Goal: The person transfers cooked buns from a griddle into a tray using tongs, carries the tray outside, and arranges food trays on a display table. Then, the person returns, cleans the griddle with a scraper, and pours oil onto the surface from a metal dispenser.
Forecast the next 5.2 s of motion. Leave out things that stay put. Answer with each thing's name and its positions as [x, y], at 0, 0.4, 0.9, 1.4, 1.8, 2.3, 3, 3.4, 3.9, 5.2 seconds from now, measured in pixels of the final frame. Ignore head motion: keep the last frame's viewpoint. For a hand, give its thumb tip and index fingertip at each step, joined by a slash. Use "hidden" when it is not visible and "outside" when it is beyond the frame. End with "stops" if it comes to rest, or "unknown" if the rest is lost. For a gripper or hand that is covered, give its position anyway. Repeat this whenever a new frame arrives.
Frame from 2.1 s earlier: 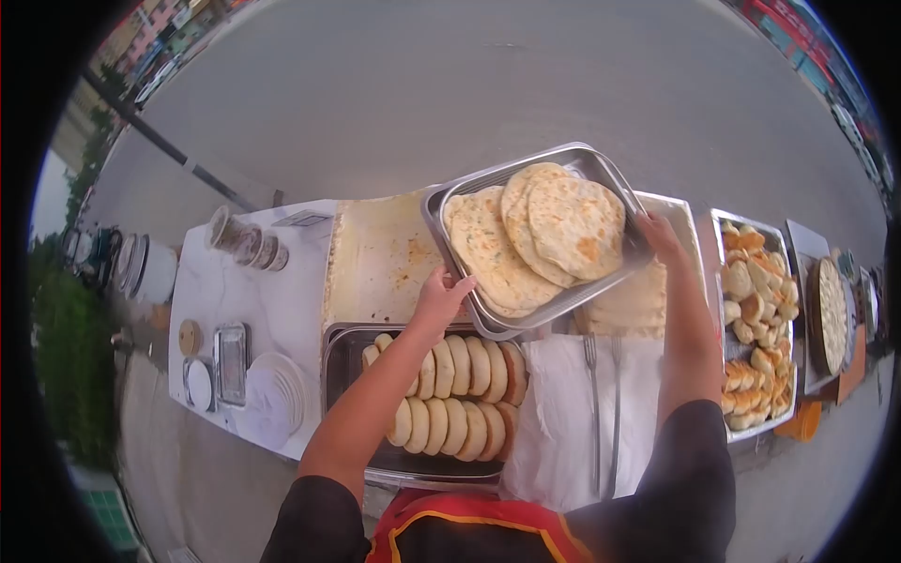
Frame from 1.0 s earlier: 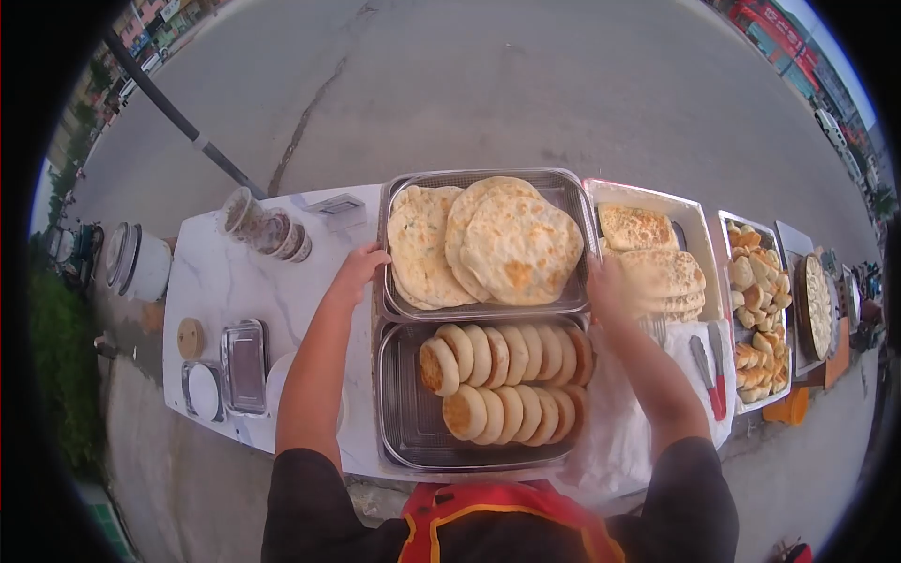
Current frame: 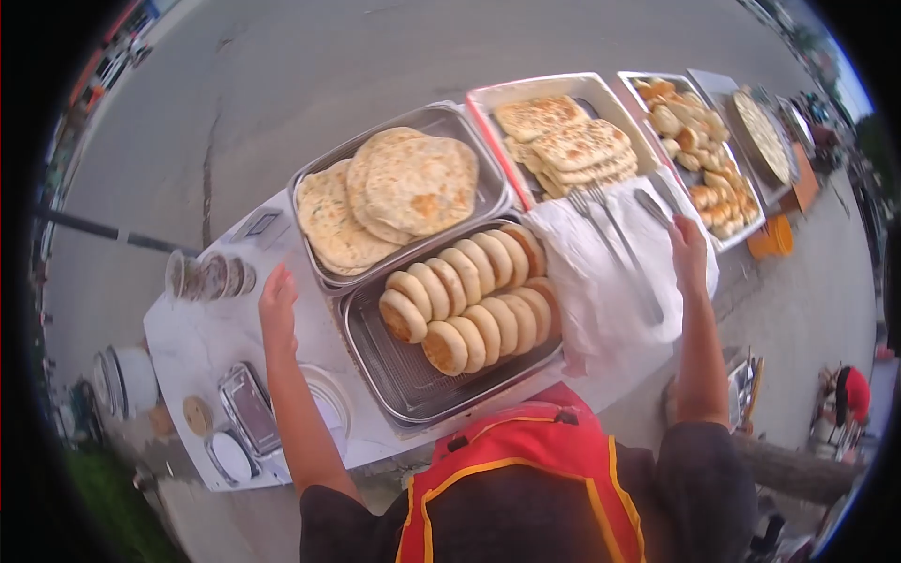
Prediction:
long steel tongs: [618, 251] [615, 241] [716, 310] [675, 472] [626, 551] outside outside outside outside hidden
left hand: [288, 282]/[282, 267] [411, 365]/[400, 343] [449, 394]/[433, 372] [397, 274]/[397, 260] [599, 516]/[615, 512] [564, 543]/[565, 530] outside outside outside unknown
right hand: [669, 225]/[671, 217] [635, 292]/[646, 267] [700, 364]/[717, 344] [639, 505]/[658, 497] outside/[603, 561] outside outside outside outside unknown

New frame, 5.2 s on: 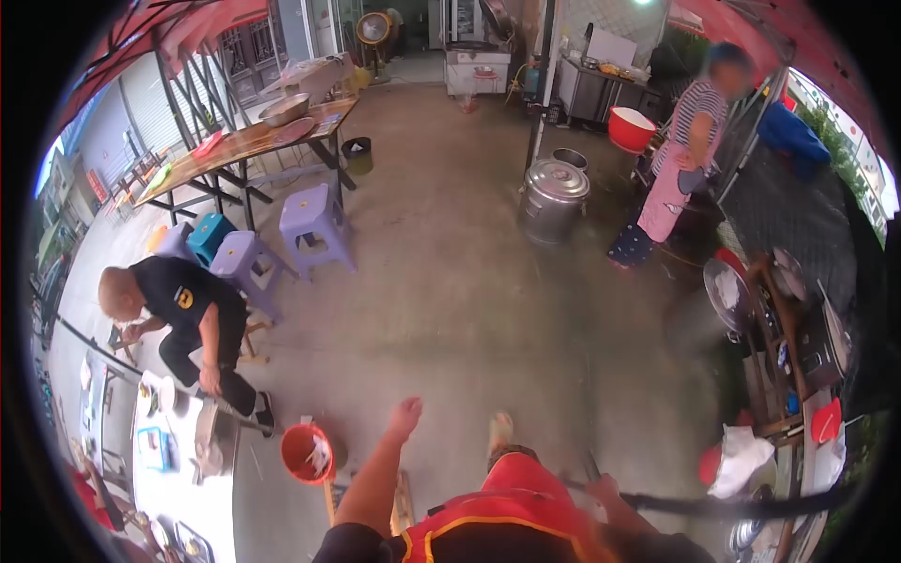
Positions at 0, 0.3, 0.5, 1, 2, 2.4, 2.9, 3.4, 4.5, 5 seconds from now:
long steel tongs: [593, 466] [568, 329] [520, 212] [518, 159] [488, 72] [489, 68] [478, 56] [479, 65] stops
left hand: [416, 414]/[417, 411] [402, 367]/[401, 370] [386, 342]/[385, 347] [426, 133]/[424, 138] [422, 104]/[422, 105] [431, 79]/[430, 81] [410, 79]/[408, 81] [424, 52]/[423, 55] [407, 67]/[407, 70] [427, 54]/[427, 58]
right hand: [587, 486]/[596, 482] [566, 344]/[573, 349] [529, 229]/[539, 235] [520, 170]/[530, 173] [486, 77]/[491, 78] [486, 71]/[491, 73] [472, 59]/[476, 61] [478, 66]/[482, 67] [454, 61]/[459, 62] [432, 76]/[433, 78]

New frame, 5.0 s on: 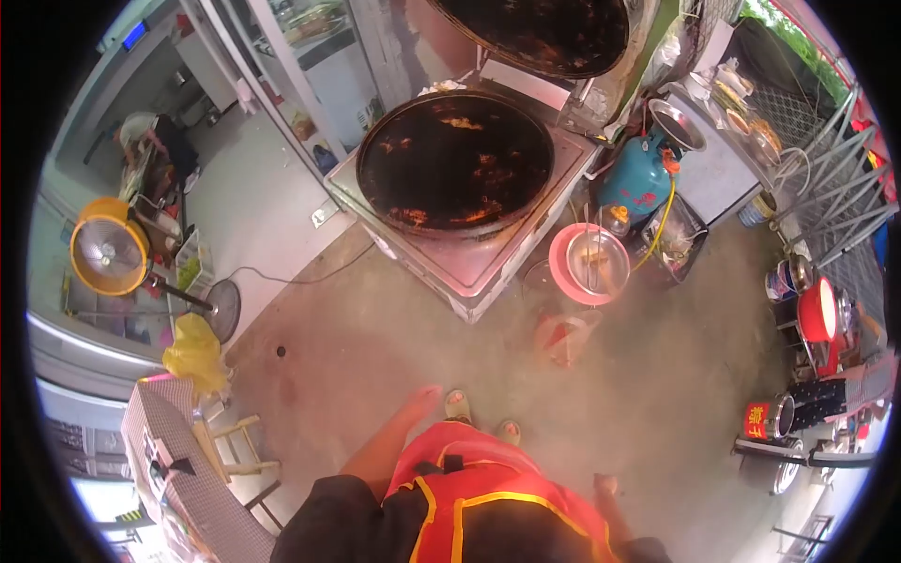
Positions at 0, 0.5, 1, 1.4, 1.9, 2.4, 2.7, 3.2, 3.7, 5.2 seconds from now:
metal scraper with black and yellow handle: [584, 132] [584, 132] [584, 132] [584, 132] [584, 132] [579, 129] [584, 136] [481, 112] [457, 106] [501, 131]
left hand: [436, 393]/[437, 393] [365, 471]/[368, 469] [309, 432]/[315, 427] [293, 406]/[298, 403] [314, 401]/[317, 403] [382, 421]/[386, 423] [387, 405]/[389, 407] [355, 346]/[358, 349] [347, 356]/[352, 359] [349, 318]/[354, 322]
right hand: [591, 481]/[598, 481] [580, 440]/[581, 435] [518, 403]/[522, 402] [426, 361]/[431, 357] [592, 245]/[598, 240] [601, 145]/[603, 133] [599, 149]/[606, 143] [503, 132]/[503, 118] [466, 121]/[469, 111] [523, 154]/[522, 138]

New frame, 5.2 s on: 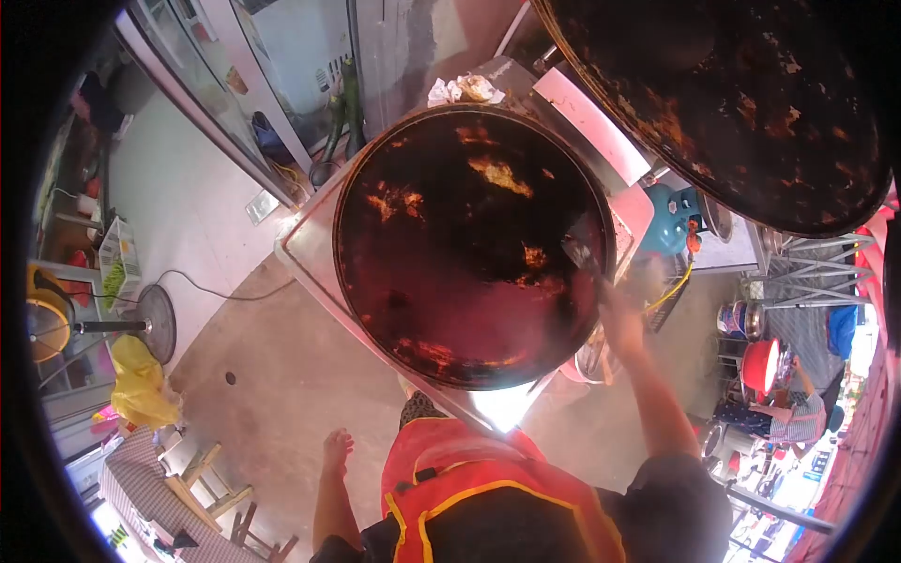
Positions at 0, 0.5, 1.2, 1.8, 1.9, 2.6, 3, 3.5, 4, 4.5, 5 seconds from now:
metal scraper with black and yellow handle: [586, 260] [519, 170] [600, 295] [563, 365] [578, 345] [577, 188] [494, 230] [416, 377] [363, 241] [451, 159] [542, 253]
left hand: [343, 434]/[345, 431] [349, 449]/[351, 447] [349, 427]/[352, 427] [350, 418]/[352, 417] [348, 421]/[349, 420] [362, 441]/[363, 439] [377, 452]/[378, 449] [359, 448]/[362, 444] [345, 467]/[349, 463] [328, 457]/[333, 455] [302, 400]/[302, 394]
right hand: [603, 304]/[608, 279] [538, 202]/[536, 178] [607, 337]/[616, 311] [556, 403]/[569, 377] [569, 380]/[581, 355] [588, 221]/[586, 196] [529, 267]/[523, 236] [466, 399]/[448, 384] [388, 278]/[387, 248] [479, 217]/[489, 179] [552, 297]/[573, 260]

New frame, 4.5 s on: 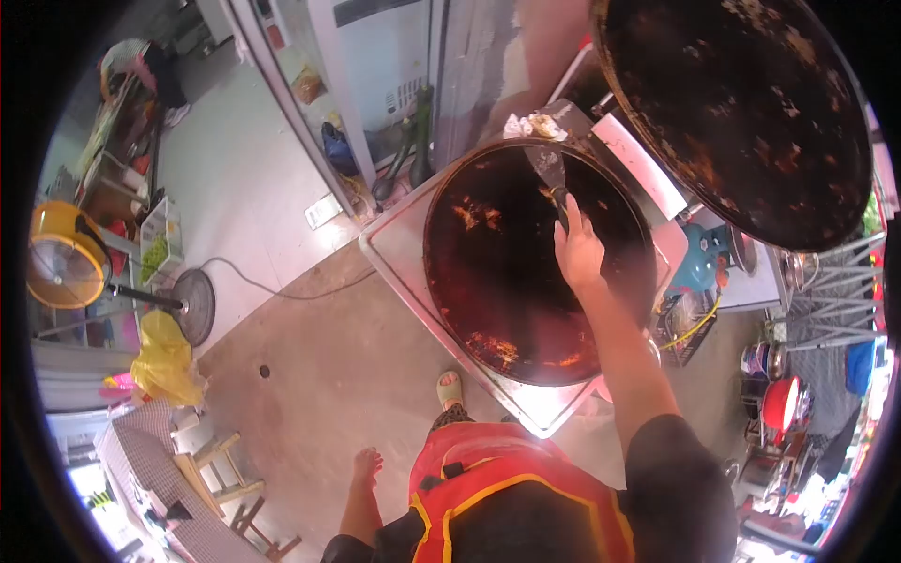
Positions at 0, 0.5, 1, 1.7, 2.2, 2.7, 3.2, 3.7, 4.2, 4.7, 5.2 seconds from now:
metal scraper with black and yellow handle: [552, 176] [601, 232] [595, 189] [533, 116] [528, 112] [531, 112] [557, 103] [596, 129] [682, 285] [672, 245] [667, 250]
left hand: [371, 449]/[376, 449] [366, 383]/[364, 379] [414, 177]/[415, 174] [513, 117]/[512, 120] [517, 112]/[517, 115] [522, 114]/[523, 113] [515, 115]/[517, 113] [455, 102]/[456, 103] [285, 262]/[286, 262] [310, 431]/[305, 431] [347, 435]/[346, 435]
right hand: [560, 227]/[571, 198] [616, 291]/[635, 260] [607, 244]/[622, 213] [549, 139]/[550, 114] [547, 126]/[544, 108] [552, 124]/[547, 103] [566, 110]/[570, 103] [617, 150]/[601, 149] [681, 299]/[691, 295] [669, 265]/[677, 259] [605, 470]/[619, 462]

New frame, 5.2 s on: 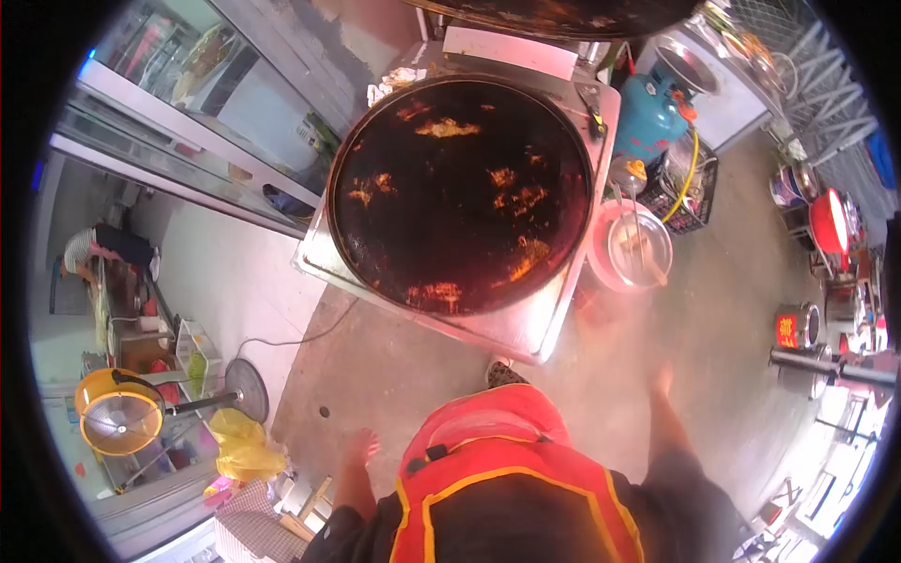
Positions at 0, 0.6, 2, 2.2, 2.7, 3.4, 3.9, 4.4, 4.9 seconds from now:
left hand: [369, 430]/[372, 431] [502, 415]/[503, 419] [794, 423]/[793, 423] [801, 420]/[801, 418] [838, 456]/[837, 455] [837, 443]/[836, 443] [837, 446]/[836, 445] [834, 465]/[833, 466] [824, 498]/[823, 496]
right hand: [648, 371]/[660, 357] [617, 527]/[622, 522] [780, 508]/[778, 507] [795, 501]/[794, 501] [777, 511]/[775, 512] [814, 492]/[812, 493] [822, 498]/[821, 498] [814, 503]/[813, 504] [802, 533]/[800, 533]

